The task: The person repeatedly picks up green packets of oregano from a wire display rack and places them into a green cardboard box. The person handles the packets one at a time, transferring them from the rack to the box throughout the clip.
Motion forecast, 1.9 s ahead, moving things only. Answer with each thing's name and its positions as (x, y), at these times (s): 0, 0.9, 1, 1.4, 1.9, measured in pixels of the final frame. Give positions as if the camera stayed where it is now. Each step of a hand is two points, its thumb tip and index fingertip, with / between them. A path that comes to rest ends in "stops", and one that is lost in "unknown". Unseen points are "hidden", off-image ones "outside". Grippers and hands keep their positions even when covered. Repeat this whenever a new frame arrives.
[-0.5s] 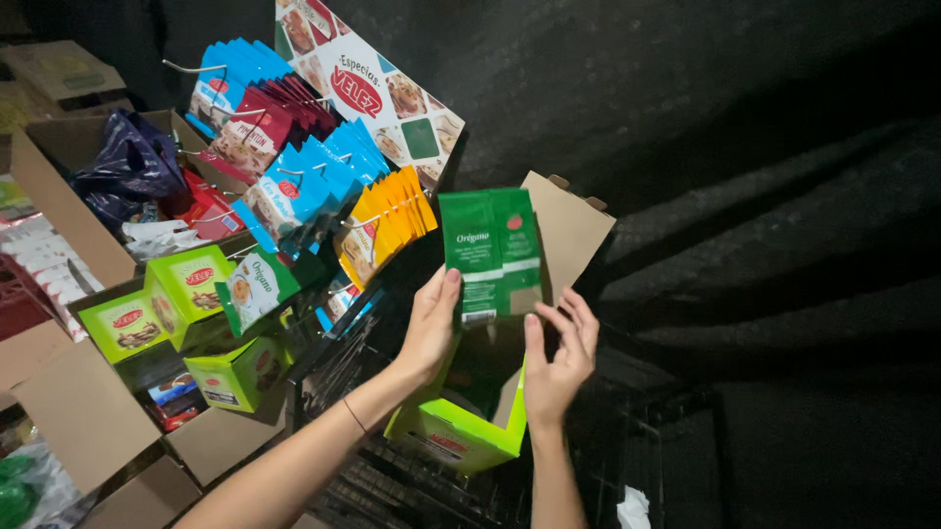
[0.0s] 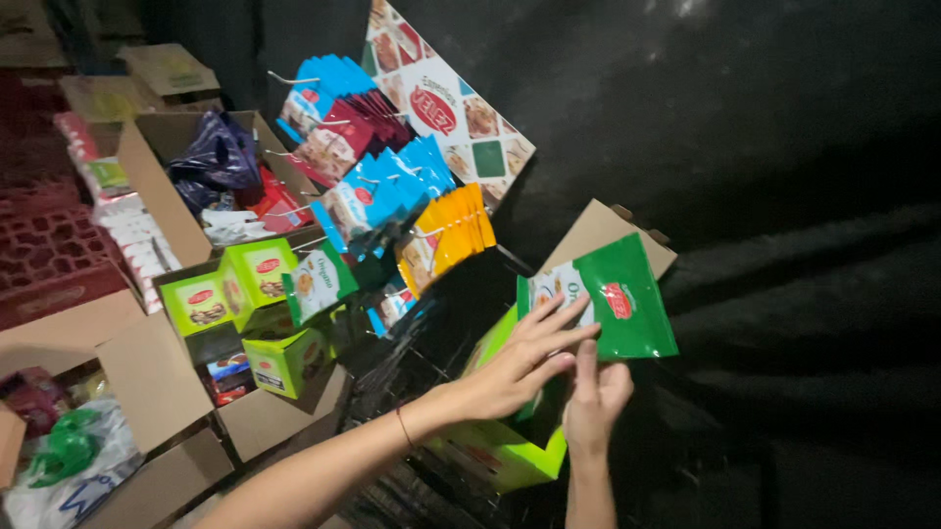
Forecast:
green oregano packet: (600, 303) (346, 284) (327, 289) (294, 296) (314, 291)
left hand: (569, 365)/(597, 331) (363, 261)/(349, 247) (343, 260)/(329, 250) (316, 271)/(306, 265) (332, 239)/(331, 239)
right hand: (590, 356)/(588, 351) (387, 272)/(396, 260) (371, 271)/(365, 268) (343, 289)/(312, 277) (366, 293)/(349, 286)

